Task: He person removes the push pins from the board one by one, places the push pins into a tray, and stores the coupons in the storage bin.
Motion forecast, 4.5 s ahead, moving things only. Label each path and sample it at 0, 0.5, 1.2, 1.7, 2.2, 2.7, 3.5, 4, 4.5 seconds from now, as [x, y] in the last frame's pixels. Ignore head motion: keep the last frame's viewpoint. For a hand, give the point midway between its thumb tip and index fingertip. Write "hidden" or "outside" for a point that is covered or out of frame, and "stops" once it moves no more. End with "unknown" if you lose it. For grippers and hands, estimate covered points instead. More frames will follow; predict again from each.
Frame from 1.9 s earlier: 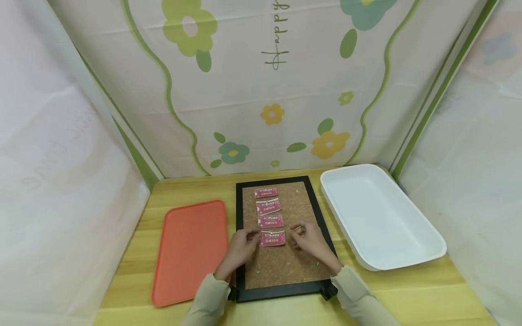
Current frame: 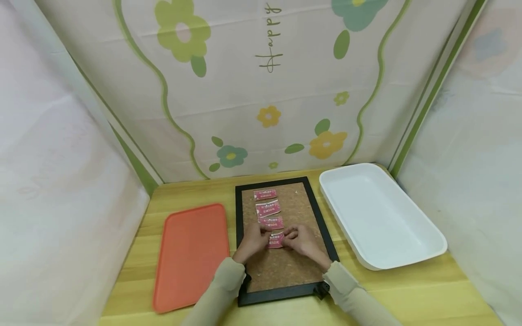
pink coupon: [275, 241] [275, 241] [276, 241] [276, 241] [277, 241] [276, 239] [287, 223] [304, 204] [321, 188]
small push pin: [271, 234] [271, 234] [272, 234] [272, 234] [273, 234] [272, 234] [261, 223] [249, 221] [235, 223]
left hand: [271, 234] [270, 238] [272, 238] [272, 237] [272, 238] [271, 238] [261, 225] [247, 224] [232, 225]
right hand: [283, 241] [283, 240] [283, 240] [283, 241] [283, 241] [283, 240] [299, 221] [317, 201] [335, 186]

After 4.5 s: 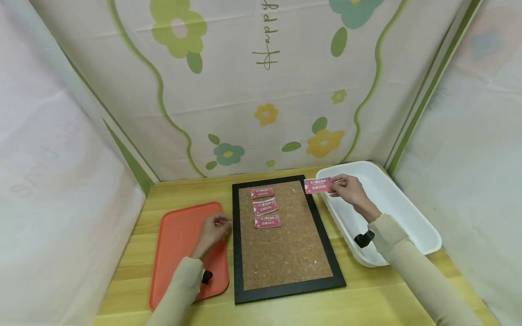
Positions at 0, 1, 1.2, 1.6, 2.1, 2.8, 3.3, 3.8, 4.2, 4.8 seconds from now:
pink coupon: [318, 186] [333, 178] [336, 182] [336, 188] stops
small push pin: [232, 221] [211, 228] [210, 228] [209, 229] [210, 231] [210, 230] hidden hidden hidden [210, 230]
left hand: [229, 223] [210, 229] [208, 230] [207, 232] [209, 232] [207, 231] [212, 225] [223, 219] [235, 215] [250, 215]
right hand: [332, 184] [347, 179] [349, 183] [349, 189] [349, 189] [359, 187] [342, 183] [319, 186] [305, 196] [296, 211]

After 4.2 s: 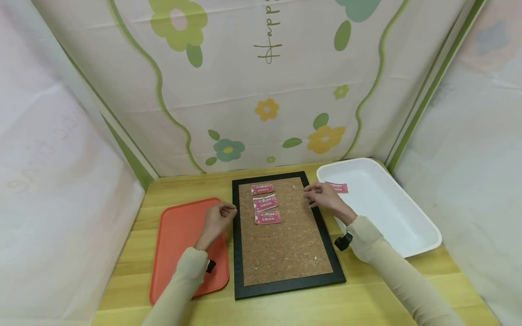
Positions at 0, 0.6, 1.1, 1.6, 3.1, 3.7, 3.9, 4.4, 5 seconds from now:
left hand: [235, 211] [250, 212] [256, 213] [260, 215] [266, 216] [268, 216] [268, 216] [269, 217] [265, 214]
right hand: [306, 192] [297, 208] [291, 216] [287, 218] [279, 216] stops

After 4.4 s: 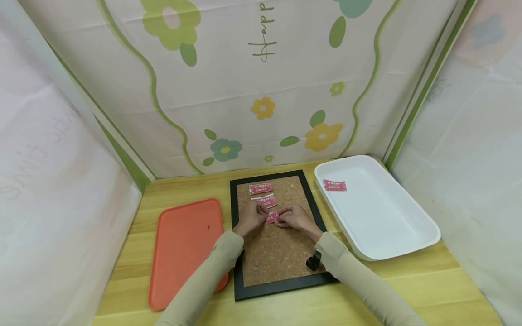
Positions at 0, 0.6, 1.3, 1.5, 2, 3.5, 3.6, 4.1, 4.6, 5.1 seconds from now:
pink coupon: [271, 216] [270, 215] [272, 212] [272, 211] [279, 204] [338, 181] [340, 182] [341, 188] [341, 194] [341, 195]
small push pin: [268, 212] [264, 211] [261, 210] [259, 209] [250, 206] [217, 208] [214, 208] [207, 217] [206, 221] [207, 223]
left hand: [267, 217] [264, 213] [262, 214] [260, 213] [249, 208] [215, 209] [213, 209] [205, 219] [204, 223] [205, 224]
right hand: [278, 217] [279, 216] [284, 212] [285, 210] [293, 203] [354, 182] [356, 183] [356, 189] [354, 195] [356, 193]

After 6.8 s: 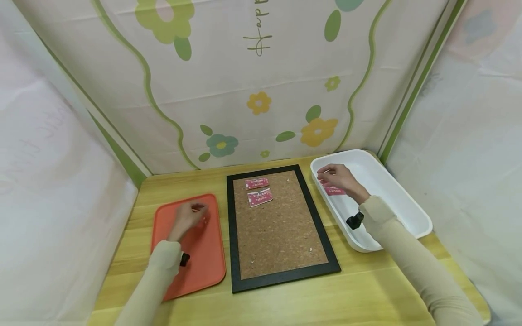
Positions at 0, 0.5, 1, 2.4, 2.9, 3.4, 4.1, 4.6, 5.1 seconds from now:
left hand: [205, 208] [223, 199] [235, 196] [255, 192] stops
right hand: [320, 174] [304, 179] [293, 187] [275, 194] [271, 196] stops

